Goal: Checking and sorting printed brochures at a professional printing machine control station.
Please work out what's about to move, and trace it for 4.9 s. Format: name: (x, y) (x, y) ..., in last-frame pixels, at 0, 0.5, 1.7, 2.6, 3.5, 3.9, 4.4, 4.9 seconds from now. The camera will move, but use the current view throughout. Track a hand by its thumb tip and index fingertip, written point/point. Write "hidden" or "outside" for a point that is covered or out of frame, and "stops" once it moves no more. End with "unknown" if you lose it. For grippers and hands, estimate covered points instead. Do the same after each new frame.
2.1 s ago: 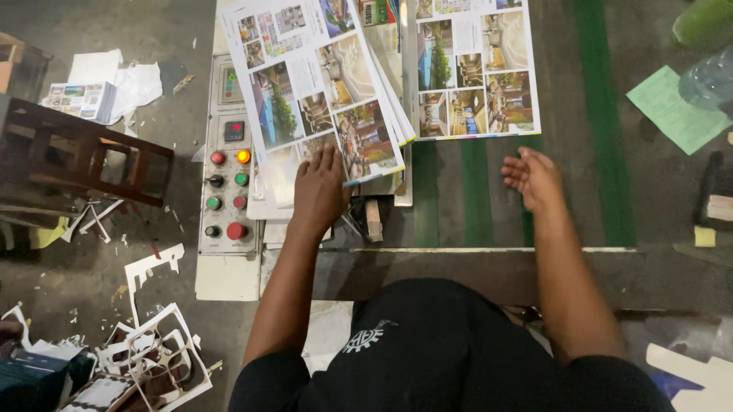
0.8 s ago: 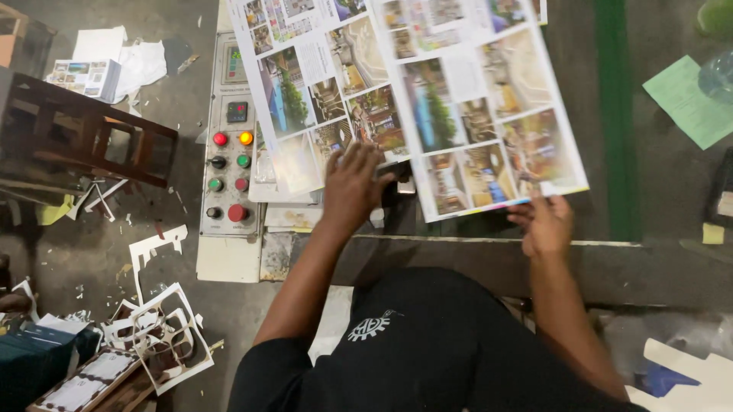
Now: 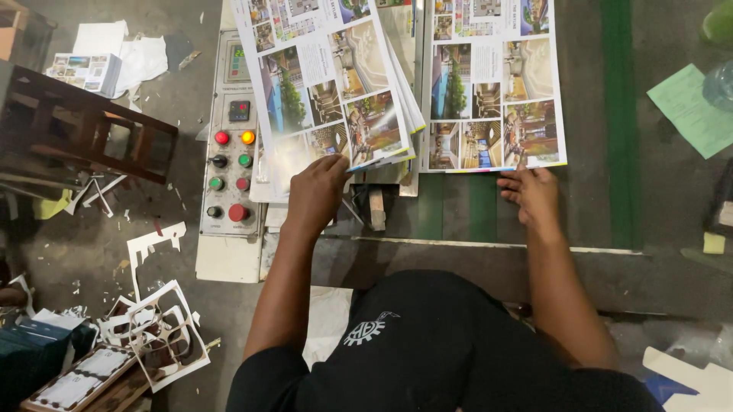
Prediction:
printed brochure sheet: (494, 71) (492, 33) (492, 33) hidden hidden hidden hidden hidden
printed brochure sheet: (321, 74) (306, 55) (520, 142) (465, 7) (465, 7) (465, 7) hidden hidden
printed brochure sheet: hidden hidden (321, 67) (332, 82) (482, 119) (520, 139) (510, 145) (496, 102)
left hand: (348, 175)/(346, 164) (318, 151)/(320, 140) (330, 157)/(335, 144) (350, 162)/(349, 150) (206, 208)/(198, 211) (213, 203)/(201, 210) (212, 202)/(199, 205) (339, 156)/(317, 128)
right hand: (520, 164)/(515, 168) (513, 135)/(507, 137) (567, 243)/(567, 239) (513, 197)/(505, 197) (547, 224)/(547, 220) (567, 250)/(569, 244) (558, 252)/(558, 246) (527, 193)/(525, 192)

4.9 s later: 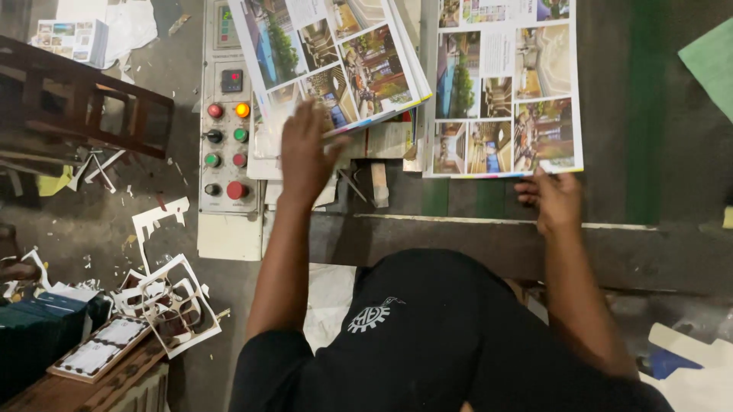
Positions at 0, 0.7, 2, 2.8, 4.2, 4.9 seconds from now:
printed brochure sheet: (506, 74) outside hidden hidden hidden hidden
printed brochure sheet: (323, 46) (302, 14) (508, 97) (505, 17) hidden hidden
printed brochure sheet: hidden hidden (318, 44) (350, 50) (513, 90) (523, 29)
printed brochure sheet: hidden hidden hidden hidden (327, 59) (359, 64)
left hand: (340, 139)/(316, 111) (325, 106)/(327, 97) (342, 125)/(332, 128) (382, 139)/(385, 124) (352, 140)/(346, 132) (385, 151)/(393, 137)
right hand: (538, 170)/(535, 169) (498, 178)/(491, 168) (546, 203)/(544, 202) (489, 165)/(483, 151) (550, 192)/(548, 191) (497, 172)/(491, 160)

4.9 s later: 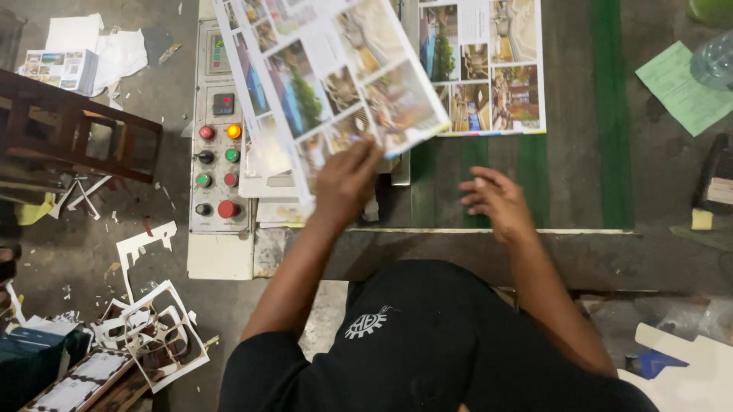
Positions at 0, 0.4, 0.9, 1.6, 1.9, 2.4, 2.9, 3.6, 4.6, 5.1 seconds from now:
printed brochure sheet: (341, 74) (404, 95) (504, 117) (490, 93) (495, 54) (495, 54) hidden hidden hidden hidden
printed brochure sheet: hidden (277, 68) (309, 66) (307, 69) (331, 81) (411, 99) (505, 131) (488, 107) (504, 58) hidden
printed brochure sheet: hidden hidden hidden hidden hidden (277, 70) (277, 70) (320, 66) (407, 97) (511, 118)
left hand: (371, 160)/(378, 147) (404, 185)/(406, 165) (329, 142)/(330, 128) (324, 132)/(323, 122) (362, 164)/(360, 154) (409, 186)/(407, 170) (337, 141)/(330, 119) (341, 141)/(339, 135) (423, 204)/(424, 181) (339, 144)/(336, 124)
right hand: (480, 182)/(474, 170) (493, 174)/(487, 170) (566, 226)/(564, 221) (531, 181)/(530, 178) (513, 187)/(512, 177) (495, 179)/(487, 176) (565, 236)/(560, 233) (532, 201)/(527, 202) (478, 181)/(470, 178) (565, 223)/(559, 218)

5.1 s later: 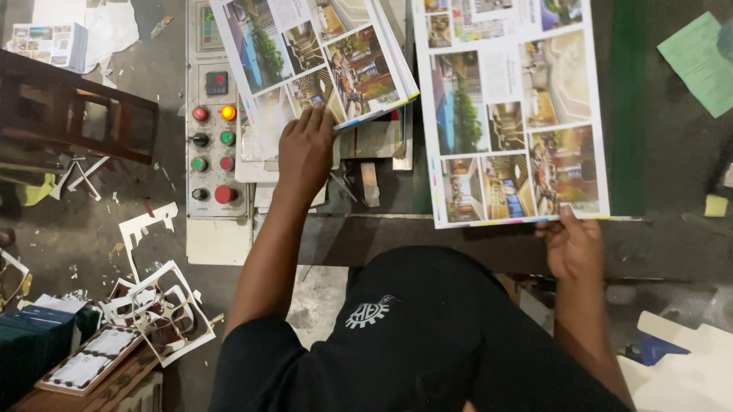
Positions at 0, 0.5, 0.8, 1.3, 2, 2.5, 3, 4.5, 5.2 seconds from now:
printed brochure sheet: (511, 101) (494, 108) (485, 74) (488, 40) hidden hidden hidden hidden hidden
printed brochure sheet: (305, 48) (305, 53) (302, 53) (346, 69) (505, 92) (504, 123) (490, 71) (481, 9) hidden
printed brochure sheet: hidden hidden hidden (242, 68) (242, 68) (314, 49) (303, 56) (513, 125) (488, 77)
left hand: (330, 133)/(325, 111) (326, 124)/(325, 123) (329, 134)/(324, 127) (382, 165)/(385, 145) (333, 136)/(322, 114) (324, 127)/(325, 120) (328, 139)/(326, 128) (331, 128)/(321, 119) (325, 126)/(316, 120)
right hand: (566, 208)/(561, 203) (539, 210)/(535, 208) (527, 165)/(526, 162) (481, 180)/(476, 167) (564, 200)/(561, 195) (553, 231)/(549, 226) (529, 170)/(527, 170) (567, 227)/(563, 220) (537, 168)/(535, 165)

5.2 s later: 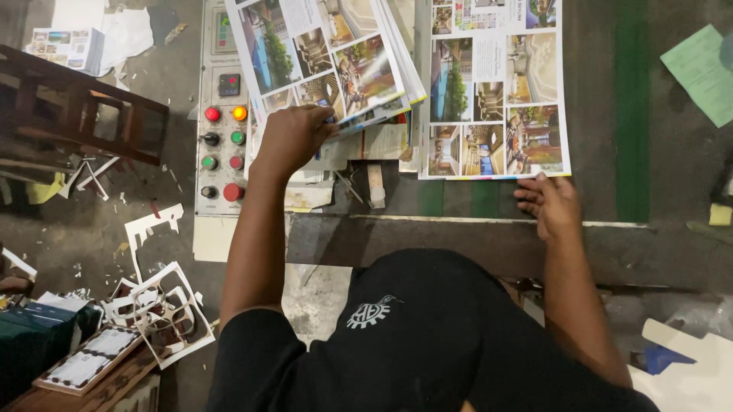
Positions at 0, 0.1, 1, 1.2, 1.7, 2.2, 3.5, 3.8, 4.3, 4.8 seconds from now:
printed brochure sheet: (496, 74) (511, 51) (511, 51) hidden hidden hidden hidden hidden hidden hidden
printed brochure sheet: (316, 48) (310, 46) (454, 98) (500, 110) (506, 129) (495, 76) hidden hidden hidden hidden
printed brochure sheet: hidden hidden (305, 54) (305, 54) (312, 45) (317, 61) (521, 128) (515, 130) (498, 86) (509, 58)
printed brochure sheet: hidden hidden hidden hidden hidden hidden (317, 51) (313, 41) (339, 69) (391, 99)
left hand: (333, 127)/(325, 121) (323, 116)/(320, 113) (357, 136)/(351, 119) (346, 135)/(331, 117) (321, 100)/(323, 96) (336, 132)/(334, 123) (339, 129)/(333, 126) (320, 97)/(319, 97) (352, 139)/(353, 132) (434, 206)/(433, 191)
right hand: (539, 175)/(538, 173) (537, 182)/(536, 173) (524, 186)/(517, 182) (561, 207)/(554, 204) (556, 230)/(551, 227) (539, 171)/(536, 172) (586, 233)/(580, 229) (571, 235)/(568, 230) (543, 179)/(539, 180) (482, 191)/(471, 182)

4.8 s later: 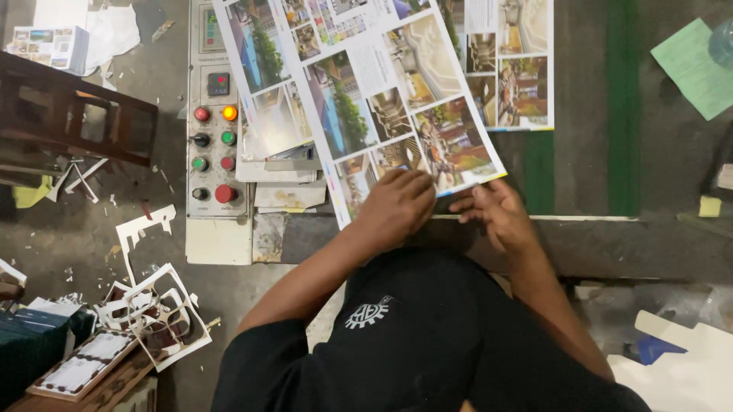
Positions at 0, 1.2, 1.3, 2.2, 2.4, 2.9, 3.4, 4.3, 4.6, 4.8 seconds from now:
printed brochure sheet: (387, 97) (513, 126) (507, 121) (512, 50) (512, 50) hidden hidden hidden hidden hidden
printed brochure sheet: (263, 63) (311, 38) (317, 43) (391, 93) (409, 94) (522, 103) (511, 122) (521, 48) (521, 48) hidden
printed brochure sheet: hidden hidden hidden (268, 60) (268, 60) (268, 60) (314, 37) (391, 96) (432, 99) (485, 97)
left hand: (431, 204)/(430, 190) (318, 95)/(318, 92) (323, 97)/(321, 97) (430, 196)/(431, 179) (427, 193)/(427, 176) (347, 133)/(338, 127) (321, 94)/(320, 97) (438, 199)/(436, 189) (394, 164)/(394, 155) (359, 136)/(350, 111)
right hand: (479, 189)/(469, 180) (567, 230)/(567, 221) (556, 223)/(554, 218) (480, 188)/(470, 175) (495, 177)/(486, 174) (584, 212)/(578, 209) (560, 226)/(558, 224) (483, 185)/(472, 178) (521, 180)/(515, 174) (564, 194)/(560, 187)

